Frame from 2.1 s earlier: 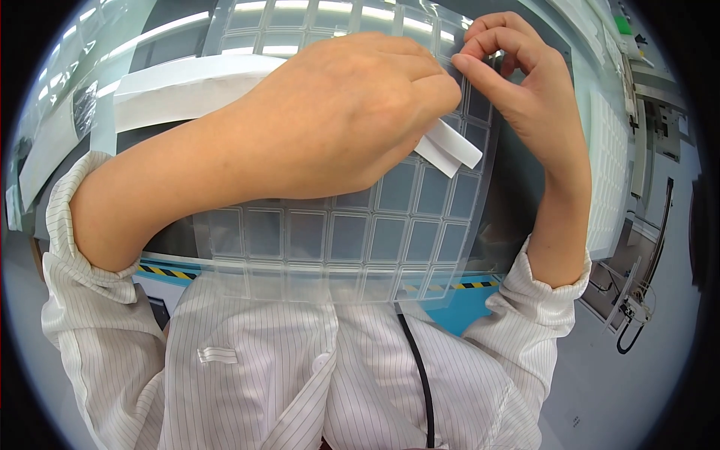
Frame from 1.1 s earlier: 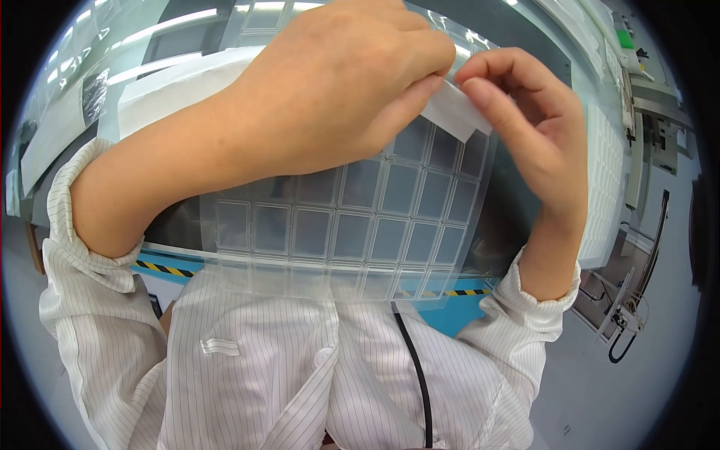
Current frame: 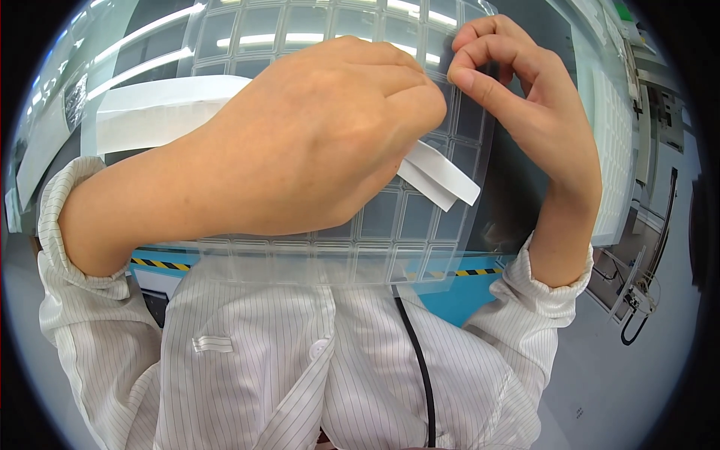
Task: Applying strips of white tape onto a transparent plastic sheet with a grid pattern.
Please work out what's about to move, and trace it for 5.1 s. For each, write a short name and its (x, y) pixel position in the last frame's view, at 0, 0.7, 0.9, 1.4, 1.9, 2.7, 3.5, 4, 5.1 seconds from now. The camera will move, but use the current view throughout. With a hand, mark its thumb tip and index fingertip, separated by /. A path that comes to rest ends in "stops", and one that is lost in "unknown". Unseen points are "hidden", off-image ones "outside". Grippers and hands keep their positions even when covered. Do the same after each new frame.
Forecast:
white tape backing strip: (281, 110) (297, 111) (294, 111) (298, 113) (278, 99) (282, 130) (274, 121) (275, 125) (294, 101)
left hand: (388, 136)/(393, 125) (411, 140)/(406, 130) (399, 136)/(417, 128) (415, 134)/(409, 125) (386, 122)/(398, 109) (379, 150)/(399, 140) (377, 148)/(387, 139) (387, 147)/(387, 140) (391, 93)/(384, 87)
right hand: (458, 81)/(464, 78) (469, 83)/(479, 83) (475, 87)/(475, 88) (452, 70)/(468, 74) (470, 121)/(473, 111) (449, 79)/(451, 82) (438, 70)/(449, 73) (434, 78)/(449, 74) (490, 117)/(487, 106)

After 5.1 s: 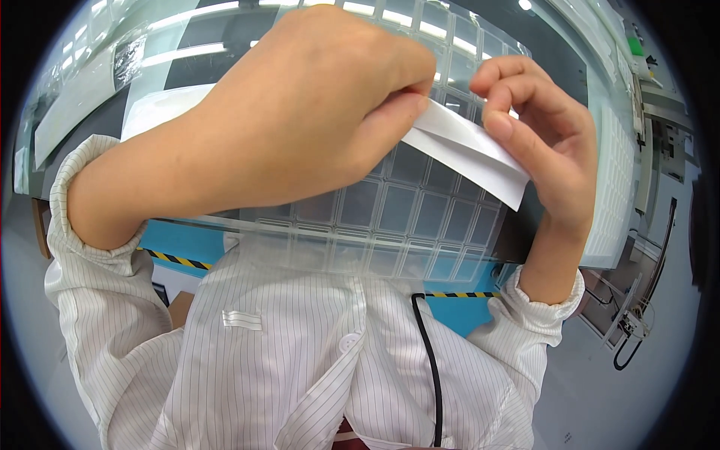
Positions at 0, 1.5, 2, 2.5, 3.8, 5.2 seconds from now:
white tape backing strip: (321, 103) (291, 132) (297, 125) (292, 129) (333, 87) (348, 86)
left hand: (407, 103)/(401, 97) (355, 148)/(371, 137) (376, 147)/(378, 135) (361, 150)/(381, 133) (425, 101)/(431, 90) (432, 113)/(452, 99)
right hand: (493, 129)/(490, 120) (422, 99)/(432, 92) (436, 85)/(443, 83) (429, 85)/(432, 86) (507, 22)/(501, 23) (471, 47)/(480, 54)

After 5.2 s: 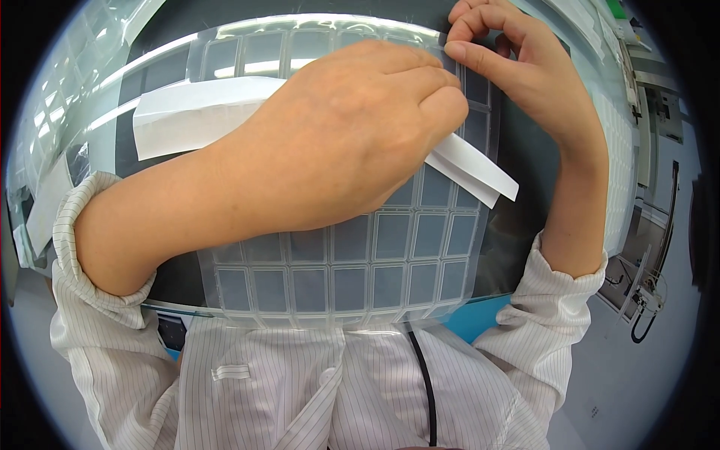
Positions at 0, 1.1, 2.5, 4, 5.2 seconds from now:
white tape backing strip: (321, 112) (326, 105) (338, 136) (334, 131) (323, 102)
left hand: (412, 129)/(432, 113) (424, 124)/(434, 108) (417, 158)/(421, 146) (419, 152)/(426, 138) (449, 101)/(440, 88)
right hand: (450, 47)/(461, 53) (451, 34)/(462, 30) (488, 99)/(486, 95) (463, 75)/(477, 73) (492, 107)/(493, 87)

